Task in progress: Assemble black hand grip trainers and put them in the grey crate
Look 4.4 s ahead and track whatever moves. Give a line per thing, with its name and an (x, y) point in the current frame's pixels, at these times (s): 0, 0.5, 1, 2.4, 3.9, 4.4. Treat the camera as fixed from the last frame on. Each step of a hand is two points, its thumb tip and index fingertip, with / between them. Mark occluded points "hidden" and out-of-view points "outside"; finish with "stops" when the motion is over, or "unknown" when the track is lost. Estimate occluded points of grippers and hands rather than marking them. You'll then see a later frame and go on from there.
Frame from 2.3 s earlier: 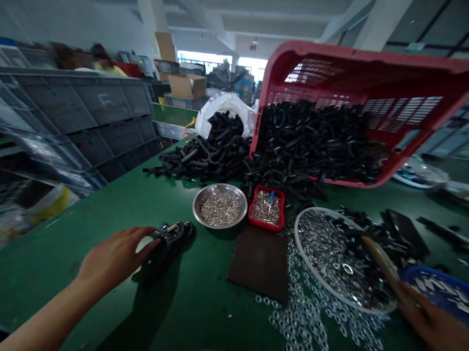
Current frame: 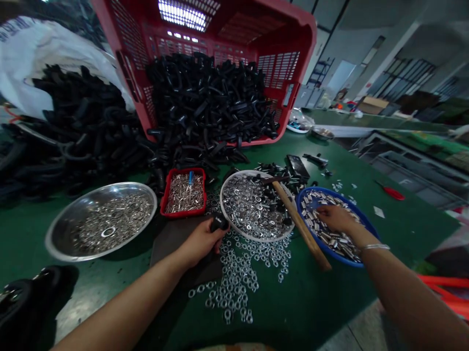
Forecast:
black grip handle with slotted head: (218, 227) (249, 247) (235, 228) (211, 242) (196, 241) (197, 241)
small steel coil spring: hidden (314, 209) (267, 232) (219, 223) (196, 217) (197, 218)
left hand: (232, 226)/(226, 229) (240, 248)/(245, 246) (241, 234)/(238, 236) (222, 234)/(221, 232) (197, 220)/(204, 229) (198, 219)/(211, 222)
right hand: (319, 213)/(318, 212) (317, 207)/(310, 203) (269, 230)/(265, 226) (224, 219)/(221, 213) (238, 195)/(234, 197) (214, 217)/(207, 218)

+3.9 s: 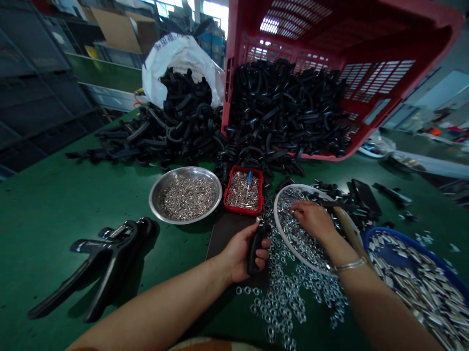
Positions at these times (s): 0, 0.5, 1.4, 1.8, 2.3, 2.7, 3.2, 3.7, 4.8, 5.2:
black grip handle with slotted head: (256, 244) (256, 244) (254, 244) (253, 242) (250, 247) (249, 248) (247, 240) (255, 229) (256, 233) (259, 235)
adjusting screw with black knob: hidden hidden hidden hidden (329, 216) (269, 228) (251, 250) (266, 227) (265, 228) (261, 234)
left hand: (260, 224)/(266, 235) (260, 223)/(271, 231) (261, 223)/(260, 228) (259, 221)/(262, 227) (255, 219)/(261, 228) (254, 220)/(261, 234) (241, 246)/(248, 248) (268, 226)/(262, 226) (269, 230)/(262, 230) (269, 251)/(250, 226)
right hand: (295, 211)/(289, 210) (276, 227)/(268, 225) (266, 228)/(258, 218) (277, 218)/(271, 205) (324, 214)/(325, 211) (275, 236)/(270, 228) (260, 277)/(250, 257) (267, 232)/(266, 232) (275, 225)/(270, 254) (272, 233)/(266, 255)

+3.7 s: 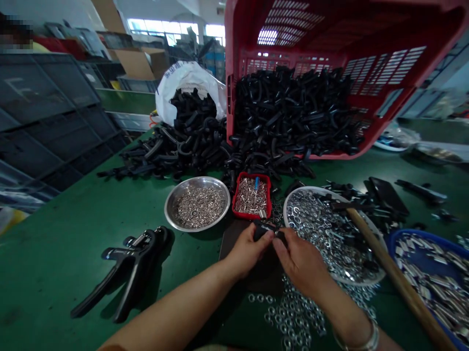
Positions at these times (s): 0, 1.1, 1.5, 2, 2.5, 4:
wooden-handled hammer: (389, 265) (389, 265) (389, 265) (389, 265) (379, 249) (366, 272)
black grip handle with slotted head: (264, 235) (265, 239) (268, 241) (255, 247) (249, 243) (252, 248)
small steel coil spring: hidden hidden (272, 220) (267, 244) stops
adjusting screw with black knob: (276, 233) (274, 234) (271, 240) (256, 247) (254, 248) (253, 249)
left hand: (275, 231)/(271, 231) (277, 235)/(270, 236) (278, 257)/(259, 232) (261, 267)/(254, 228) (250, 206)/(249, 203) (265, 233)/(259, 230)
right hand: (275, 237)/(275, 238) (282, 230)/(280, 260) (280, 238)/(277, 262) (268, 249)/(270, 245) (374, 257)/(381, 262) (365, 290)/(361, 273)

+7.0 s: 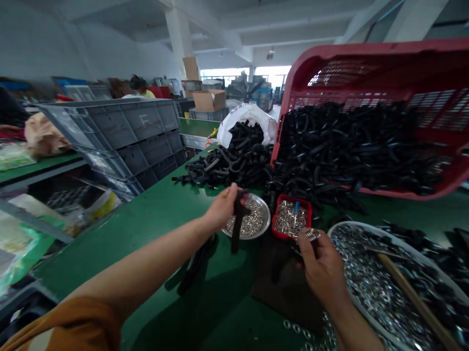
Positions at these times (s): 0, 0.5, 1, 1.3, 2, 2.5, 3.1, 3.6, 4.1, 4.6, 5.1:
black grip handle with slotted head: (293, 253) (307, 275) (310, 266) (311, 274) (308, 272) (299, 279) (293, 278) (293, 278) (293, 278) (302, 289) (306, 290)
curved black grip handle: (237, 218) (285, 232) (302, 244) (307, 252) (297, 245) (299, 256) (282, 254) (282, 254) (282, 254) (301, 262) (296, 271)
small steel coil spring: (311, 235) (318, 251) (313, 253) (313, 261) (310, 270) (308, 277) (307, 277) (307, 277) (307, 277) (308, 275) (314, 280)
adjusting screw with black knob: hidden hidden hidden hidden hidden (296, 286) (296, 290) (296, 290) (296, 290) (298, 296) hidden
left hand: (237, 183)/(244, 195) (287, 215)/(294, 237) (303, 226)/(306, 246) (314, 238)/(312, 257) (320, 299)/(292, 238) (305, 304)/(298, 248) (288, 227)/(284, 222) (291, 220)/(291, 218) (296, 262)/(292, 259) (304, 287)/(294, 267) (313, 300)/(298, 273)
right hand: (298, 237)/(297, 236) (306, 250)/(307, 250) (305, 253)/(301, 249) (305, 259)/(298, 248) (313, 249)/(301, 250) (300, 228)/(298, 225) (305, 225)/(304, 230) (322, 271)/(325, 282) (316, 273)/(319, 278) (328, 292)/(313, 271) (324, 292)/(316, 276)

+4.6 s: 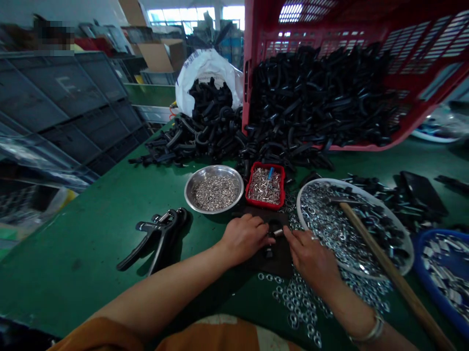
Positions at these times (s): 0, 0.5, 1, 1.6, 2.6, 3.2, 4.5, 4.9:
black grip handle with slotted head: (268, 248) (270, 249) (264, 243) (260, 239) stops
curved black grip handle: (273, 222) (266, 232) (257, 217) (253, 215) (251, 214) (251, 216) (246, 224) (246, 224)
small steel coil spring: (278, 232) (282, 236) (272, 228) (271, 225) stops
blue-handled tweezers: (270, 176) (270, 176) (270, 176) hidden (295, 218) (298, 197) (265, 175) (265, 175)
left hand: (273, 244)/(266, 228) (278, 255)/(268, 233) (261, 225)/(251, 219) (259, 220)/(255, 205) (257, 219)/(254, 206) (257, 218)/(255, 205) (222, 194)/(224, 193) (225, 194)/(226, 194)
right hand: (295, 243)/(283, 228) (291, 244)/(285, 232) (277, 228)/(278, 230) (264, 180)/(266, 175) (277, 220)/(280, 218) (278, 197)/(281, 196) (241, 196)/(240, 197) (281, 217)/(279, 216)

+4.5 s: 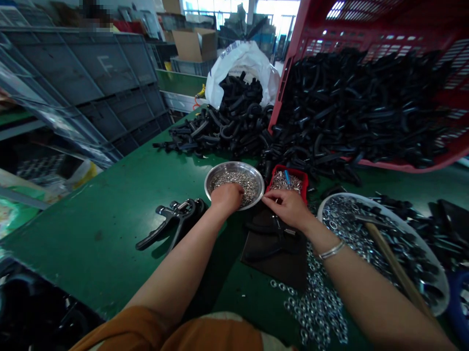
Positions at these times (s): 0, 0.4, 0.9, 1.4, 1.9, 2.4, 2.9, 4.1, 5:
black grip handle with slotted head: (275, 248) (275, 248) (286, 245) (286, 245) (284, 245) (284, 244) (279, 247) (275, 248) (281, 251)
left hand: (242, 193)/(243, 192) (245, 193)/(245, 193) (279, 224)/(281, 224) (281, 228)/(280, 225) (281, 226)/(280, 225) (281, 227)/(280, 226) (285, 221)/(285, 226) (277, 225)/(278, 224) (278, 236)/(279, 234)
right hand: (264, 198)/(261, 200) (304, 227)/(301, 226) (303, 231)/(299, 229) (303, 233)/(299, 232) (304, 233)/(299, 232) (305, 238)/(298, 235) (289, 225)/(287, 223) (287, 252)/(278, 237) (294, 262)/(285, 244)

